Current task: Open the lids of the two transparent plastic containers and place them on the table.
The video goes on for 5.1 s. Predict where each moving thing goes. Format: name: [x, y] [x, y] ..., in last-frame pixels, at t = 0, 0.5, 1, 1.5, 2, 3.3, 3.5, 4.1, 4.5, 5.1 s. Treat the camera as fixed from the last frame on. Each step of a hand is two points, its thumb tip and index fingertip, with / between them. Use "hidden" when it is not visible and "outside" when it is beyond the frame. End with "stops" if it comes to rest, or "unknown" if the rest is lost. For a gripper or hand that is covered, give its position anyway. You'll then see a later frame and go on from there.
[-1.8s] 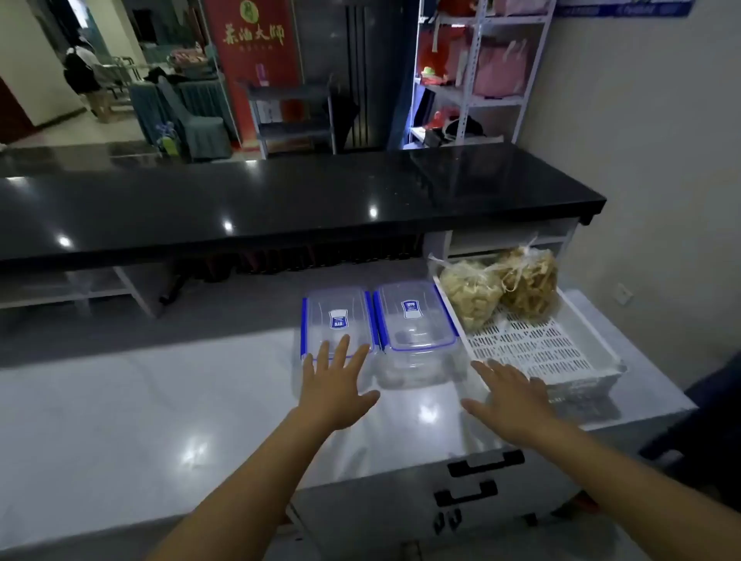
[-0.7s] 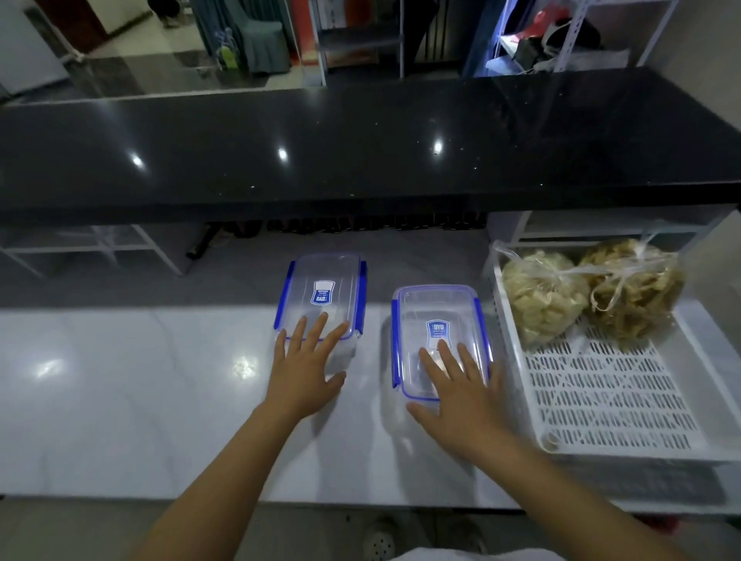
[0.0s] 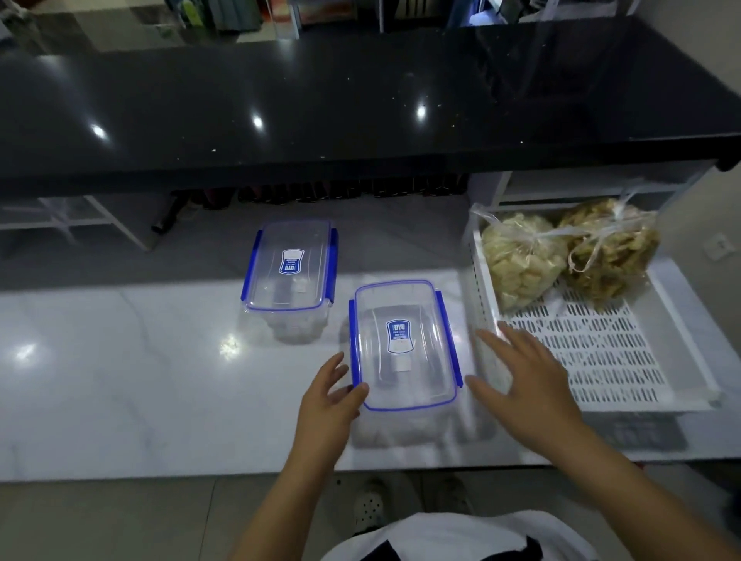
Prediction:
clear plastic container with blue clips: [402, 360] [453, 367] stops
clear lid with blue rim: [402, 342] [446, 343] stops
plastic bag of white food: [522, 259] [522, 259] [526, 273] [571, 289] [607, 359] [595, 351] [588, 352] [621, 354] [623, 370] [631, 369]
left hand: [363, 383]/[341, 351] [421, 325]/[408, 283] [540, 240]/[545, 238] [580, 244]/[576, 252] [609, 330]/[605, 325] [569, 313]/[567, 315] [553, 333]/[556, 332] [633, 308]/[639, 299] [646, 337]/[641, 325] [571, 283]/[585, 283]
right hand: [468, 374]/[478, 327] [574, 322]/[596, 282] [613, 393]/[625, 353] [657, 380]/[662, 330] [636, 384]/[646, 328] [668, 324]/[670, 323] [678, 346]/[676, 342] [684, 304]/[677, 298] [682, 332]/[689, 334] outside

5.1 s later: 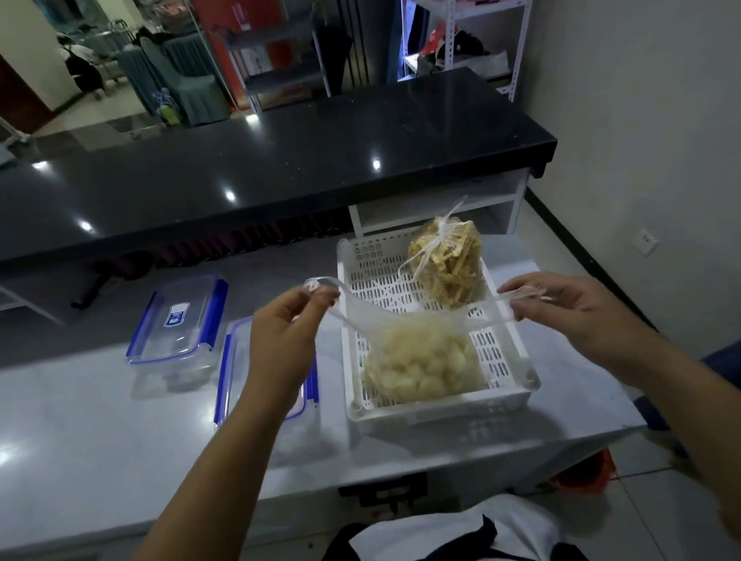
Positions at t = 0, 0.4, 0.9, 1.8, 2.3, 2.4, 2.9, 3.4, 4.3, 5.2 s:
plastic bag of white food: [421, 361] [422, 356] [431, 354] stops
plastic bag of yellow strips: [447, 259] [447, 259] [447, 259] [447, 259] [447, 261] [449, 263] [439, 259] [433, 284] [432, 289] [422, 273]
left hand: [327, 291]/[340, 289] [328, 265]/[358, 249] [318, 246]/[360, 237] [347, 235]/[356, 227] [431, 234]/[434, 225] [436, 237]/[437, 239] [408, 233]/[407, 232] [420, 248]/[424, 229] [415, 256]/[419, 255] [346, 215]/[357, 212]
right hand: [510, 306]/[495, 305] [522, 229]/[511, 249] [595, 179]/[536, 165] [496, 238]/[490, 219] [447, 238]/[445, 230] [448, 239]/[446, 233] [457, 228]/[452, 221] [441, 256]/[439, 251] [441, 258]/[439, 253] [480, 195]/[481, 201]

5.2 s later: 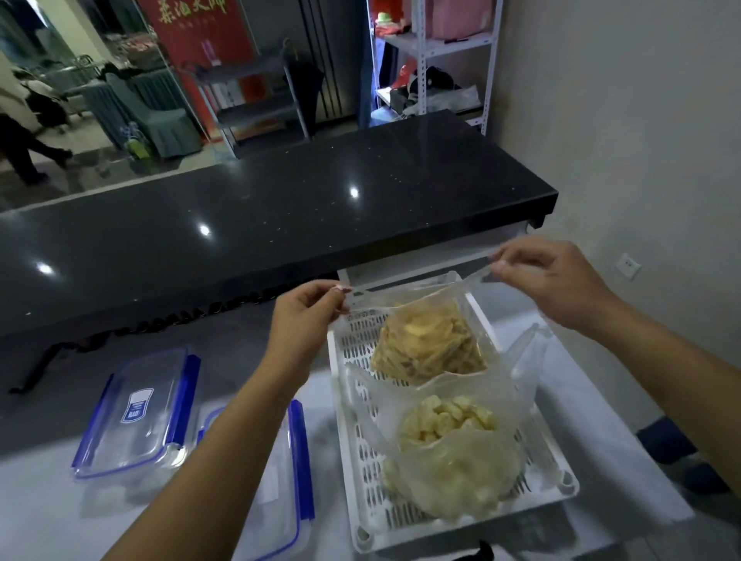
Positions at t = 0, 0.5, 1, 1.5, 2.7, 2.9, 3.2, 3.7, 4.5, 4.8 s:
clear plastic container with blue clips: [269, 488] [269, 488] [269, 488] [269, 488] [269, 488] [269, 488] [262, 493] [245, 536] [253, 488] [253, 488]
clear lid with blue rim: [264, 480] [264, 480] [264, 480] [264, 480] [264, 480] [264, 480] [193, 502] [190, 541] [186, 533] [216, 483]
plastic bag of yellow strips: [425, 344] [426, 340] [420, 304] [421, 318] stops
left hand: [337, 290]/[350, 287] [339, 247]/[335, 215] [351, 204]/[353, 179] [336, 214]/[343, 191] [173, 546]/[132, 500] [187, 520]/[172, 488] [178, 525]/[170, 498] outside/[150, 523] outside/[154, 534] outside/[186, 491]
right hand: [491, 266]/[494, 276] [515, 217]/[506, 215] [526, 155]/[482, 163] [537, 138]/[491, 169] [186, 536]/[193, 449] [221, 540]/[233, 464] [212, 557]/[220, 484] outside/[257, 535] outside/[211, 532] outside/[248, 481]

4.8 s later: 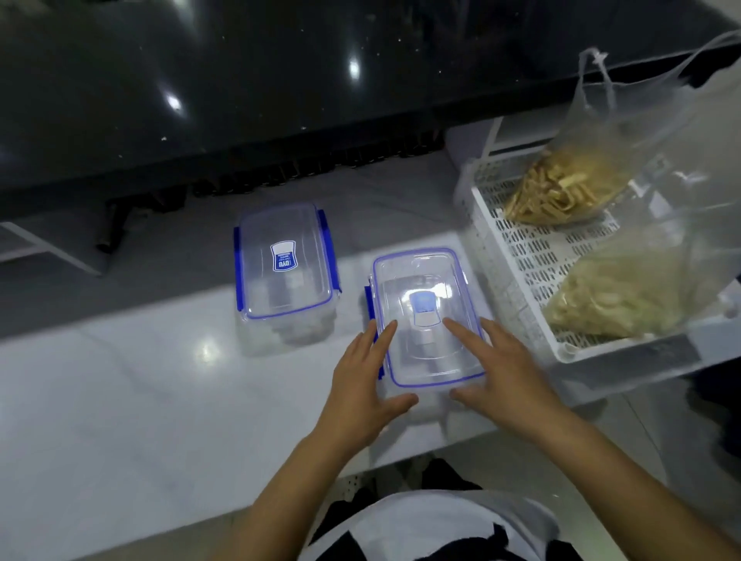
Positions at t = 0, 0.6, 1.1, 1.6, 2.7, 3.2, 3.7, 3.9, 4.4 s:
clear lid with blue rim: [425, 313] [332, 299] [114, 379] [34, 396] outside stops
clear plastic container with blue clips: [287, 279] [287, 279] [287, 279] [287, 279] [287, 279] [283, 281] [275, 316] [260, 349] [182, 376]
clear lid with blue rim: [285, 260] [285, 260] [285, 260] [285, 260] [285, 260] [281, 262] [271, 299] [253, 334] [169, 362]
left hand: [418, 398]/[395, 321] [359, 385]/[310, 308] [123, 464]/[69, 397] [24, 475]/outside outside [239, 300]/[216, 270] [242, 336]/[218, 302] [224, 376]/[199, 341] [127, 405]/[114, 370]
right hand: [447, 392]/[446, 314] [381, 377]/[368, 295] [145, 456]/[130, 378] [24, 473]/[42, 403] [15, 445]/[52, 375] [320, 382]/[350, 327] [356, 383]/[369, 325] [350, 379]/[365, 322] [224, 366]/[233, 334]

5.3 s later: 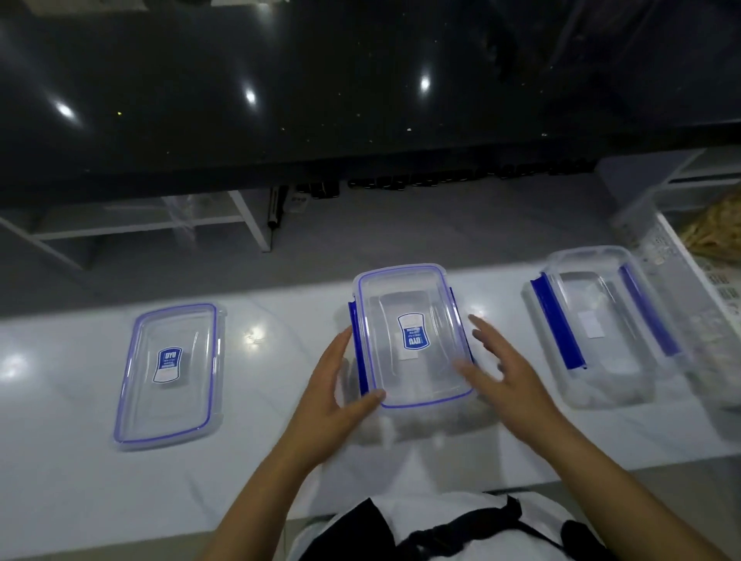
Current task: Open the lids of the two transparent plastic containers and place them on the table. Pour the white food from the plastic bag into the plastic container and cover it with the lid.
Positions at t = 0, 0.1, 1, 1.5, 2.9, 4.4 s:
clear lid with blue rim: [412, 334] [414, 335] [163, 366] [163, 371] [180, 353] [180, 353]
left hand: [384, 384]/[354, 327] [412, 413]/[372, 333] [162, 463]/[121, 377] [141, 448]/[121, 373] [396, 395]/[376, 363] outside
right hand: [455, 354]/[470, 312] [428, 413]/[445, 330] [198, 449]/[201, 365] [169, 442]/[187, 371] [449, 401]/[472, 369] outside

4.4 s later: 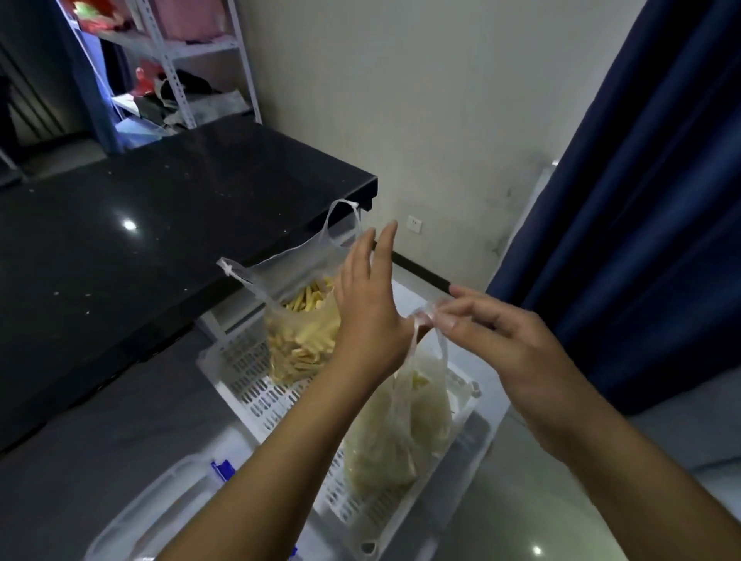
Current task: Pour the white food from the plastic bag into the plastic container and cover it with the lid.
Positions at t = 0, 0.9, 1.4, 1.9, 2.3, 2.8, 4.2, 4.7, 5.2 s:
plastic bag of white food: [396, 428] [481, 337] [434, 403] [293, 448] [236, 466] [213, 481] [219, 487] [198, 497] outside
left hand: [437, 296]/[391, 219] [468, 83]/outside [122, 394]/outside outside outside outside outside outside outside/[4, 547]
right hand: [442, 322]/[430, 324] [532, 368]/[466, 347] [443, 400]/[400, 369] [329, 437]/[307, 401] [272, 469]/[240, 429] [257, 468]/[219, 424] [241, 453]/[194, 428] [171, 469]/[130, 415] outside/[47, 523]

